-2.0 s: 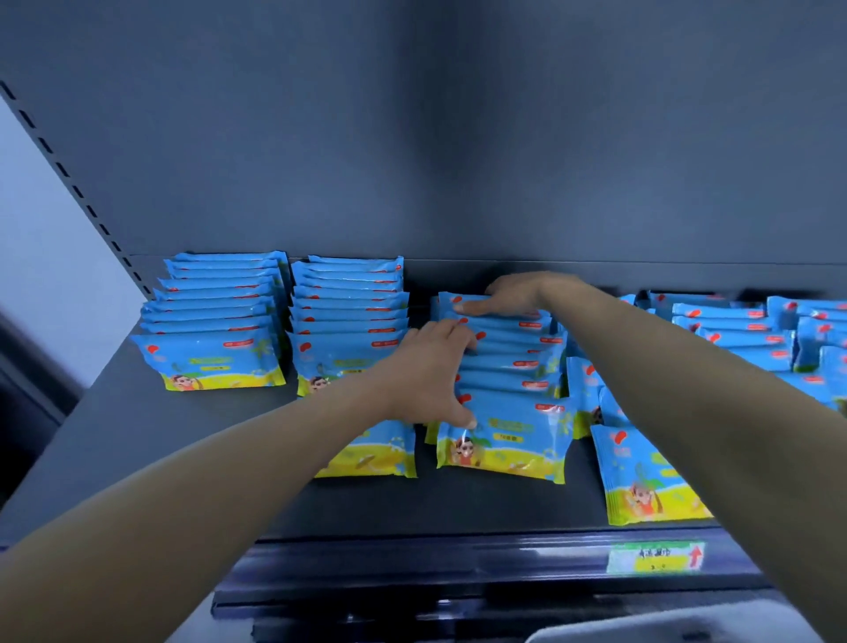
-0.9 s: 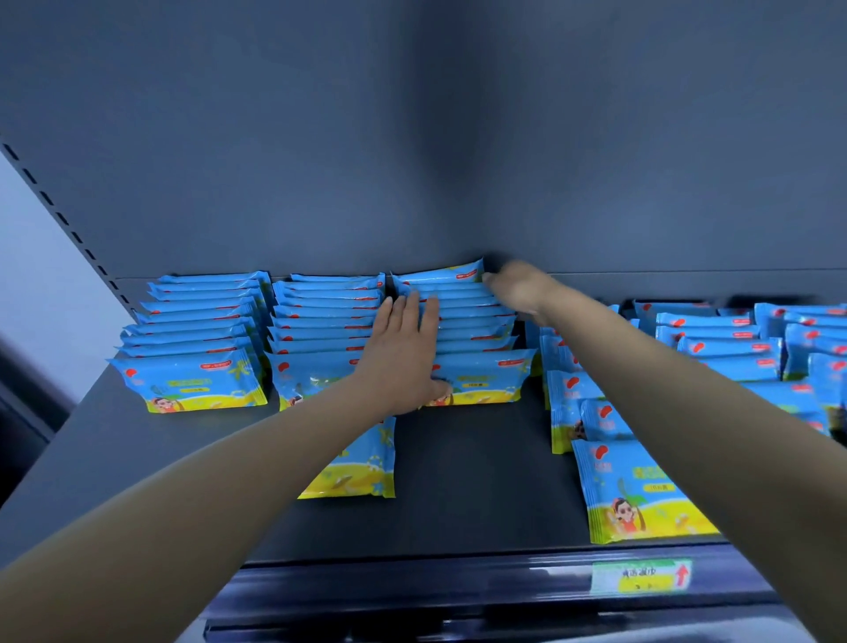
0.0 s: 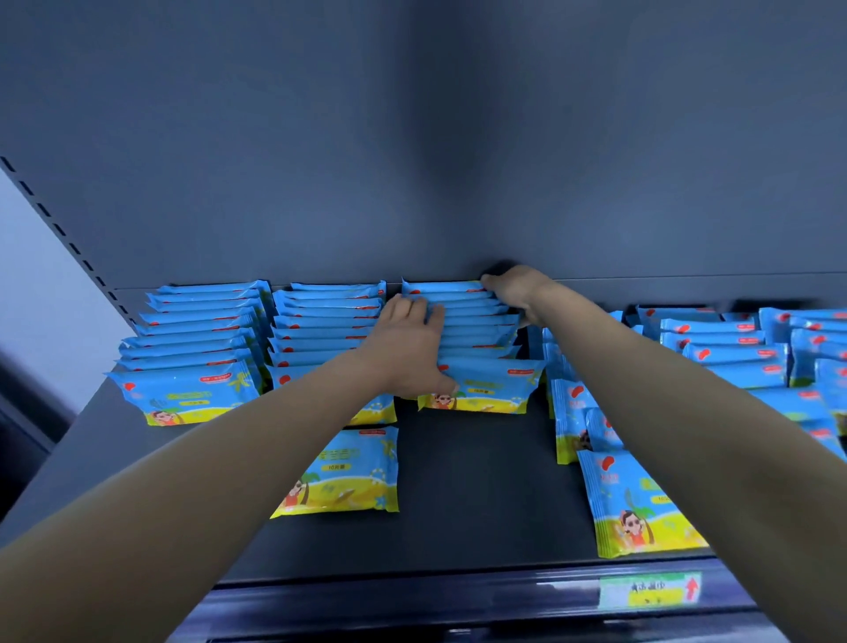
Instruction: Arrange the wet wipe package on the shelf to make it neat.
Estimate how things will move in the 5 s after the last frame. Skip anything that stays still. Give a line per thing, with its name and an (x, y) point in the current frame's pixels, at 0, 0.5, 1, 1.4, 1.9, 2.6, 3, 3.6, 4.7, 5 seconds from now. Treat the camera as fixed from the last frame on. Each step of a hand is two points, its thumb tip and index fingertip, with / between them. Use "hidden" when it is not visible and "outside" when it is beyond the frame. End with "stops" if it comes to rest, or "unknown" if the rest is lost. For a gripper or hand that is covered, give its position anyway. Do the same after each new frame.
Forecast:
stack of blue wet wipe packs: (470, 346) (472, 347) (464, 349) (461, 352) (458, 355) (457, 353) (458, 355) (460, 355) (449, 393) (449, 393)
left hand: (459, 384)/(442, 297) (478, 384)/(436, 295) (466, 388)/(437, 289) (441, 382)/(423, 305) (438, 378)/(403, 328) (437, 372)/(430, 326) (440, 386)/(422, 309) (443, 384)/(428, 318) (377, 426)/(387, 372) (389, 435)/(394, 380)
right hand: (482, 277)/(481, 294) (474, 297)/(481, 306) (472, 325)/(504, 314) (462, 346)/(489, 332) (470, 353)/(504, 329) (481, 376)/(494, 348) (486, 375)/(493, 338) (491, 373)/(501, 344) (467, 410)/(474, 362) (455, 414)/(478, 362)

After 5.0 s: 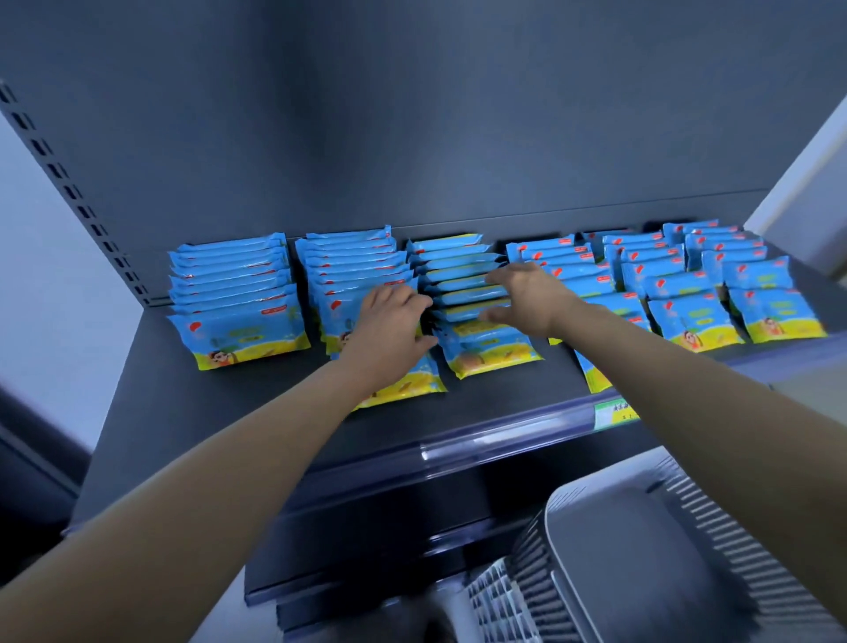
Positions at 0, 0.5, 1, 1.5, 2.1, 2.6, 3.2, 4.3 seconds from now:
stack of blue wet wipe packs: (466, 302) (476, 296) (466, 280) (459, 270) stops
left hand: (437, 330)/(430, 291) (482, 325)/(472, 273) (472, 309)/(457, 273) (478, 297)/(455, 253) (473, 296)/(459, 261) (471, 292)/(450, 268) (474, 296)/(454, 272) (469, 289)/(445, 232)
right hand: (480, 311)/(487, 274) (505, 292)/(500, 266) (485, 274)/(474, 228) (464, 267)/(454, 221) (479, 270)/(450, 221) (463, 246)/(450, 225) (469, 255)/(449, 224) (467, 236)/(464, 230)

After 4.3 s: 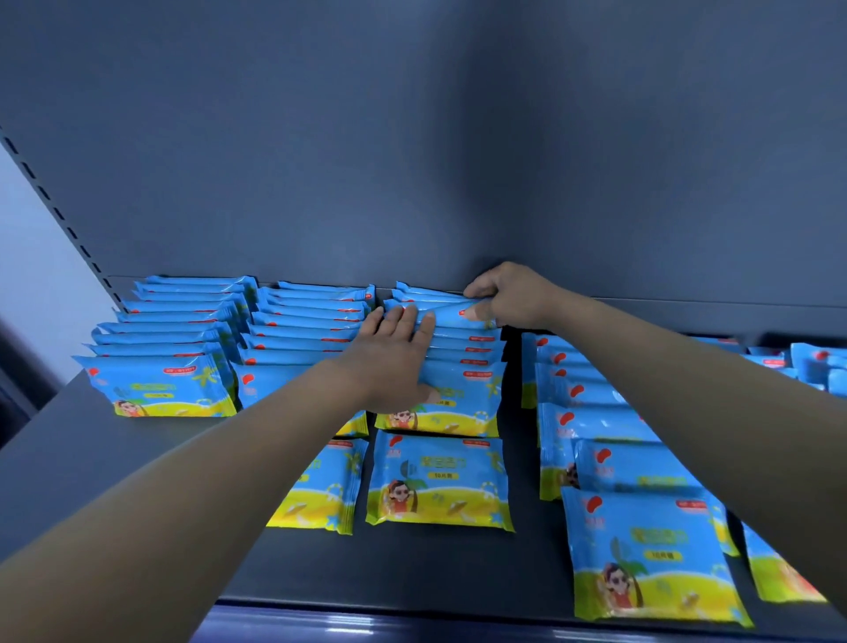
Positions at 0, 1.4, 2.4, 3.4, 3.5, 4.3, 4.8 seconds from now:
stack of blue wet wipe packs: (610, 457) (610, 457) (610, 457) (610, 436) (612, 437) (580, 368) (573, 368)
left hand: (442, 387)/(433, 305) (453, 412)/(441, 303) (602, 496)/(575, 389) (642, 491)/(597, 392) (640, 489)/(598, 394) (579, 405)/(574, 339) (547, 399)/(554, 327)
right hand: (463, 314)/(467, 305) (499, 296)/(500, 309) (605, 370)/(597, 336) (547, 367)/(597, 378) (548, 368)/(594, 374) (611, 307)/(613, 317) (609, 309)/(593, 319)

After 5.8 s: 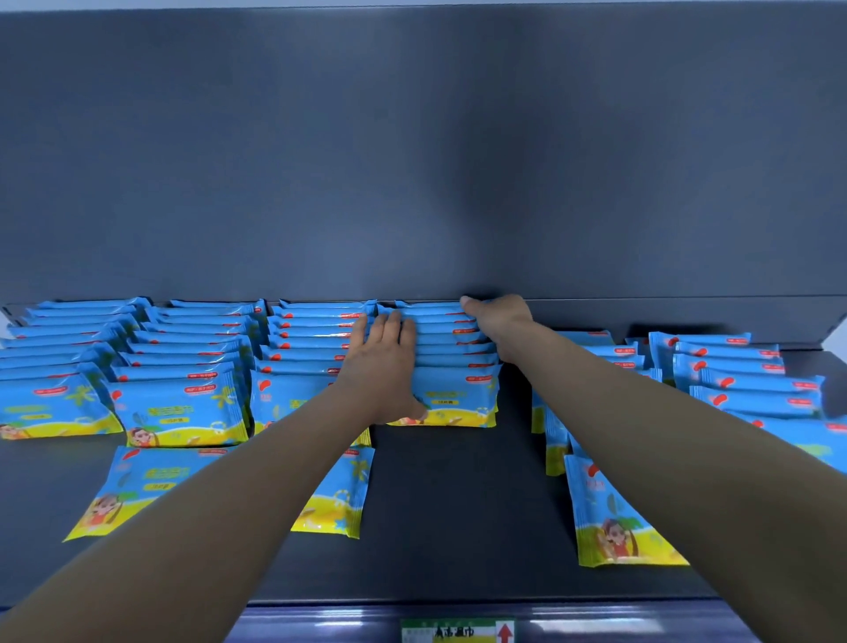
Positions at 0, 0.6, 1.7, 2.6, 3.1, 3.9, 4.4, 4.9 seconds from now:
stack of blue wet wipe packs: (589, 451) (589, 451) (589, 451) (589, 451) (627, 440) (594, 396) (567, 355) (567, 359)
left hand: (431, 405)/(412, 310) (448, 410)/(423, 310) (452, 399)/(433, 311) (618, 494)/(596, 406) (637, 522)/(610, 405) (602, 446)/(582, 351) (568, 391)/(541, 324) (580, 401)/(554, 320)
right hand: (460, 296)/(472, 311) (491, 300)/(494, 305) (511, 296)/(510, 299) (631, 393)/(627, 356) (671, 407)/(662, 365) (569, 347)/(581, 341) (605, 295)/(592, 300) (576, 294)/(575, 315)

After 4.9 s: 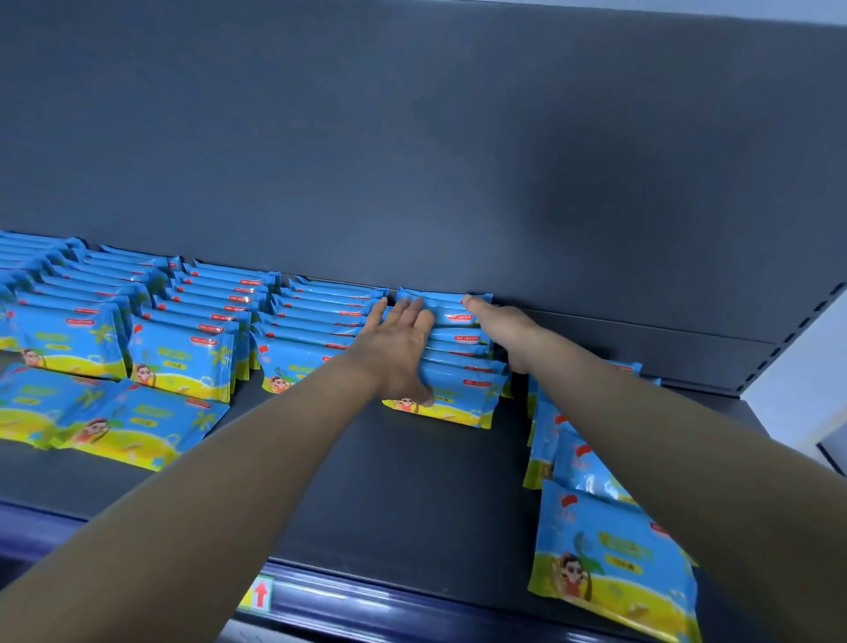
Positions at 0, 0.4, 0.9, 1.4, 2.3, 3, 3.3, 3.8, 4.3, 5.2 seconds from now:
left hand: (433, 397)/(431, 315) (437, 393)/(434, 308) (430, 397)/(428, 319) (430, 398)/(432, 319) (432, 396)/(415, 294) (446, 388)/(430, 301) (448, 388)/(427, 302) (447, 386)/(431, 300) (423, 387)/(411, 306) (406, 398)/(405, 299)
right hand: (461, 294)/(473, 318) (456, 297)/(460, 324) (464, 297)/(463, 315) (486, 297)/(482, 286) (496, 323)/(498, 324) (462, 310)/(465, 326) (473, 310)/(469, 321) (494, 310)/(484, 311) (442, 391)/(463, 313) (453, 403)/(491, 308)

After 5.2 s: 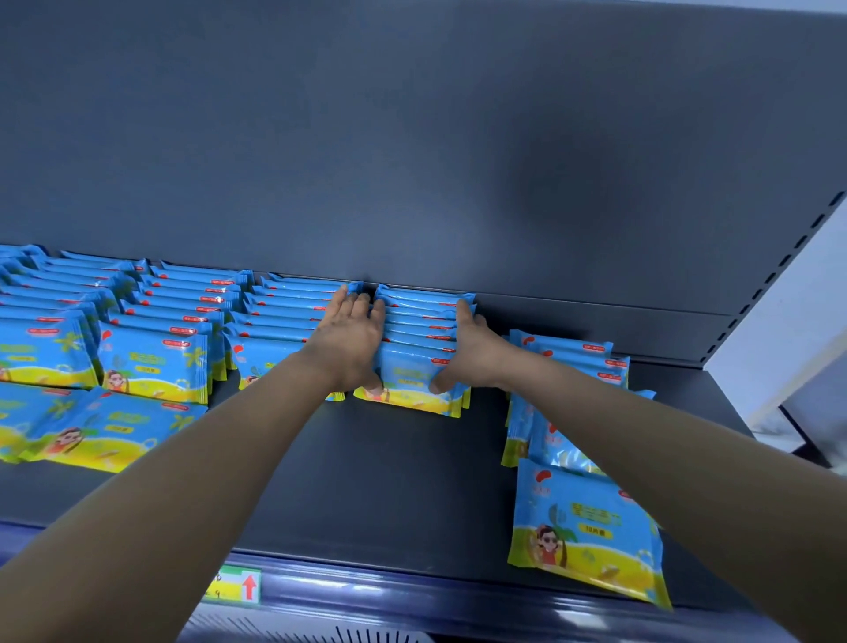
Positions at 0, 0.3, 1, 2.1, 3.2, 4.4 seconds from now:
stack of blue wet wipe packs: (578, 455) (578, 455) (578, 455) (578, 455) (596, 430) (562, 366)
left hand: (385, 388)/(379, 291) (389, 390)/(387, 292) (384, 383)/(390, 298) (377, 368)/(376, 303) (574, 467)/(570, 381) (564, 394)/(521, 310)
right hand: (431, 390)/(464, 295) (435, 387)/(462, 295) (443, 387)/(450, 298) (462, 370)/(465, 313) (562, 352)/(564, 367) (588, 299)/(570, 319)

